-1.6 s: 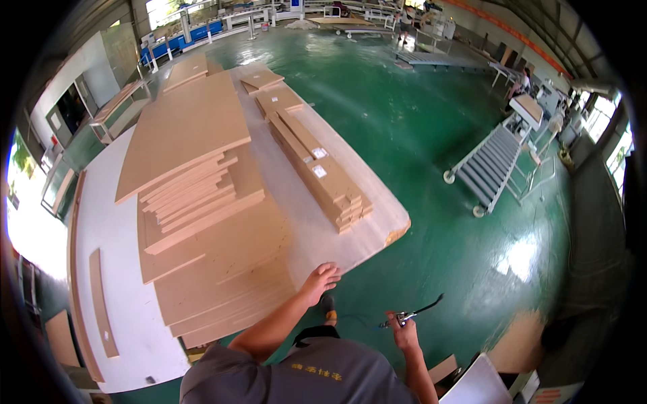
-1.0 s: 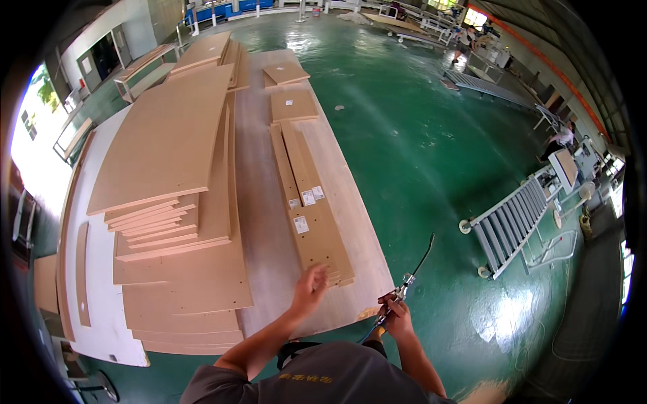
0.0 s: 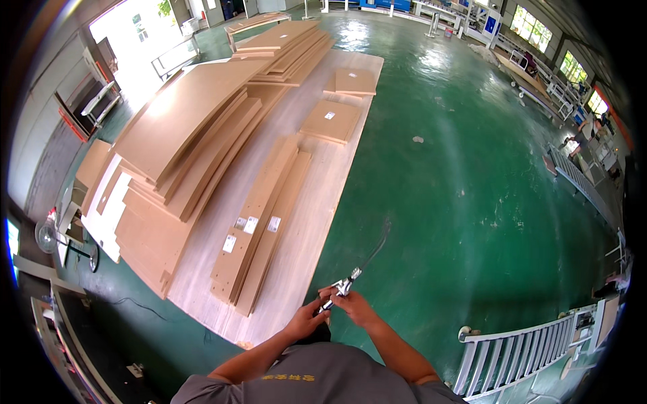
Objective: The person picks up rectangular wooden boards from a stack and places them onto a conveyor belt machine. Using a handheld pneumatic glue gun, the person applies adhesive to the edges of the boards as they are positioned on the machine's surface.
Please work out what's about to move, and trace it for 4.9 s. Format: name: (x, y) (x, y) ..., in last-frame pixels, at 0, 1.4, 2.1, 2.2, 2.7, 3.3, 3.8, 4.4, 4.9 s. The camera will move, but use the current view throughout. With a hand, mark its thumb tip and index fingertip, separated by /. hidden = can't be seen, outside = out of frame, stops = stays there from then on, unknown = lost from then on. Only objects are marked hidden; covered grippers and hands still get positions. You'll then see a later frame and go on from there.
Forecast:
pneumatic gun with long nozzle: (344, 287) (278, 260) (280, 251) (268, 244) (254, 220) (264, 188) stops
rectangular wooden board with label: (355, 81) (355, 81) (355, 81) (355, 81) (355, 81) (350, 85) (352, 81) (336, 85) (323, 115)
small stack of wooden boards: (332, 120) (350, 127) (325, 123) (324, 127) stops
left hand: (329, 312)/(327, 308) (286, 256)/(287, 263) (283, 252)/(278, 259) (272, 248)/(262, 249) (257, 231)/(244, 226) (314, 132)/(305, 122) (340, 107)/(324, 102) (318, 109)/(311, 116) (315, 166)/(300, 184)
right hand: (332, 299)/(325, 291) (373, 146)/(374, 153) (338, 131)/(337, 137) (344, 138)/(346, 145) (378, 155)/(380, 159) (370, 102)/(376, 107) (369, 103)/(376, 107) (364, 115)/(357, 125) (333, 111)/(330, 103)

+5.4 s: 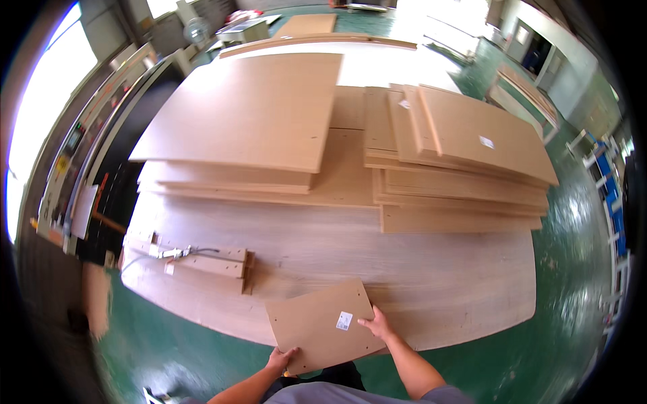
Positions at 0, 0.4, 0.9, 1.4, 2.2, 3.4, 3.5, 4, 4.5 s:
rectangular wooden board with label: (323, 325) (282, 361) (175, 355) (101, 314) (88, 243) (80, 206) (76, 204) (76, 204) hidden
small stack of wooden boards: (323, 329) (301, 358) (197, 352) (116, 320) (98, 248) (87, 213) stops
long narrow wooden plank: hidden hidden (80, 171) (80, 171) (80, 171) (80, 171) (80, 171) (93, 144) (92, 134)
left hand: (296, 347)/(292, 343) (260, 356)/(269, 363) (174, 359)/(188, 357) (117, 348)/(126, 344) (92, 264)/(99, 268) (87, 230)/(88, 243) (89, 225)/(85, 233) (86, 213)/(82, 221) (84, 199)/(80, 195)
right hand: (358, 319)/(366, 305) (344, 356)/(344, 353) (228, 353)/(235, 345) (121, 300)/(129, 297) (104, 230)/(110, 234) (146, 162)/(152, 159) (152, 149)/(157, 146) (100, 156)/(100, 154) (102, 162)/(102, 157)

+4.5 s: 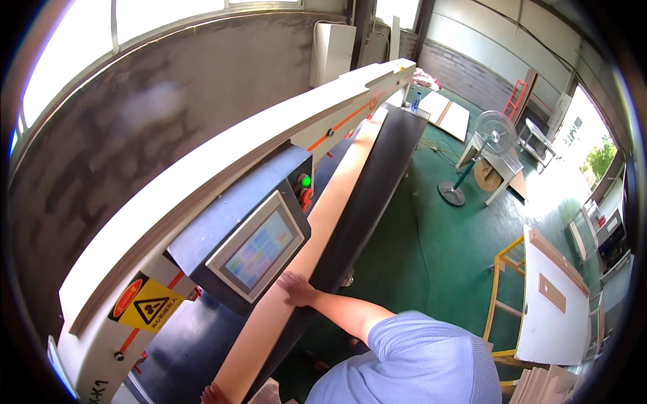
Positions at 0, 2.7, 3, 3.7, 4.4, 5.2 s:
rectangular wooden board with label: hidden hidden hidden outside (192, 372) (178, 358)
red sliding machine clamp: (189, 292) (189, 292) (189, 292) (189, 292) (189, 292) (180, 302)
right hand: (285, 299)/(280, 276) (314, 201)/(315, 193) (326, 291)/(325, 286) outside (226, 334)/(220, 313) (199, 297)/(190, 272)

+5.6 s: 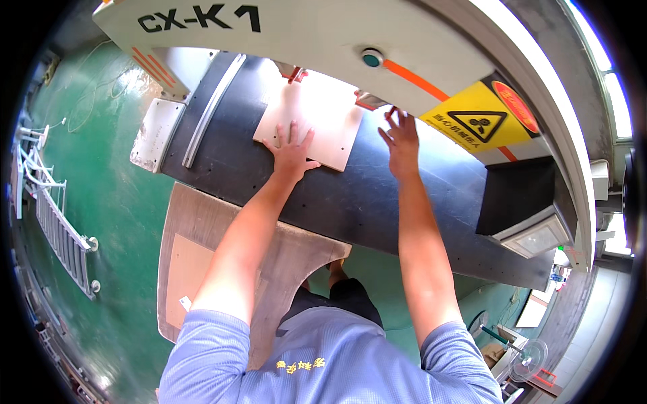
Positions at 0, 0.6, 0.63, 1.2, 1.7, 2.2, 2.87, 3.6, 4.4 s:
left hand: (314, 165)/(311, 131) (433, 121)/(409, 67) (433, 120)/(406, 66) (399, 116)/(392, 97) (304, 336)/(300, 330) outside outside outside (291, 377)/(308, 386)
right hand: (388, 130)/(401, 103) (394, 308)/(397, 296) (396, 316)/(399, 305) (494, 283)/(501, 271) (383, 261)/(379, 249) (307, 351)/(299, 342) (255, 369)/(252, 359) outside/(193, 391) (348, 390)/(343, 380)

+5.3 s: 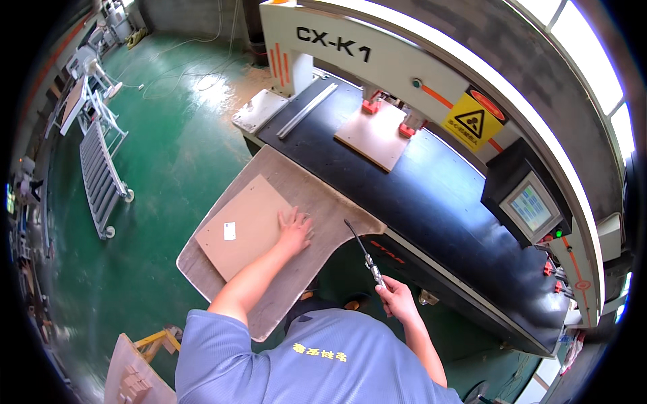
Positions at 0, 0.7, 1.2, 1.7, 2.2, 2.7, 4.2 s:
pneumatic gun with long nozzle: (373, 268) (449, 285) (419, 274) (419, 259) (425, 175) (423, 137) (455, 262)
rectangular wooden board with label: (376, 134) (376, 134) (374, 136) (374, 154) (374, 133) stops
small stack of wooden boards: (246, 226) (265, 237) (333, 207) stops
left hand: (308, 241)/(309, 219) (301, 230)/(291, 211) (355, 160)/(353, 139) (368, 194)/(372, 175) (380, 158)/(382, 143) (364, 171)/(366, 152) (366, 152)/(367, 144)
right hand: (377, 287)/(375, 281) (443, 299)/(439, 296) (423, 291)/(420, 286) (417, 271)/(416, 266) (424, 203)/(434, 185) (418, 173)/(430, 153) (430, 281)/(423, 271)

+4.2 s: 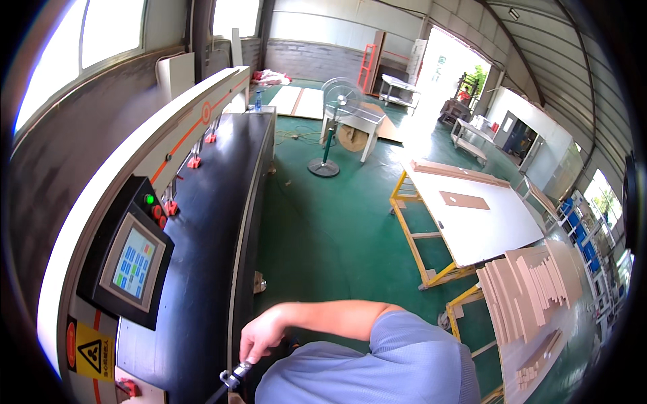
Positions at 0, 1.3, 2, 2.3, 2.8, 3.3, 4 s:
pneumatic gun with long nozzle: (235, 377) (241, 375) (238, 368) (240, 369) (243, 369) (245, 368) (216, 363)
rectangular wooden board with label: (139, 391) (139, 391) (139, 391) (139, 391) (139, 391) outside outside
right hand: (259, 365)/(253, 369) (254, 372)/(253, 366) (253, 365)/(253, 362) (254, 367)/(255, 363) (257, 368)/(256, 363) (260, 365)/(257, 360) (233, 363)/(232, 361)

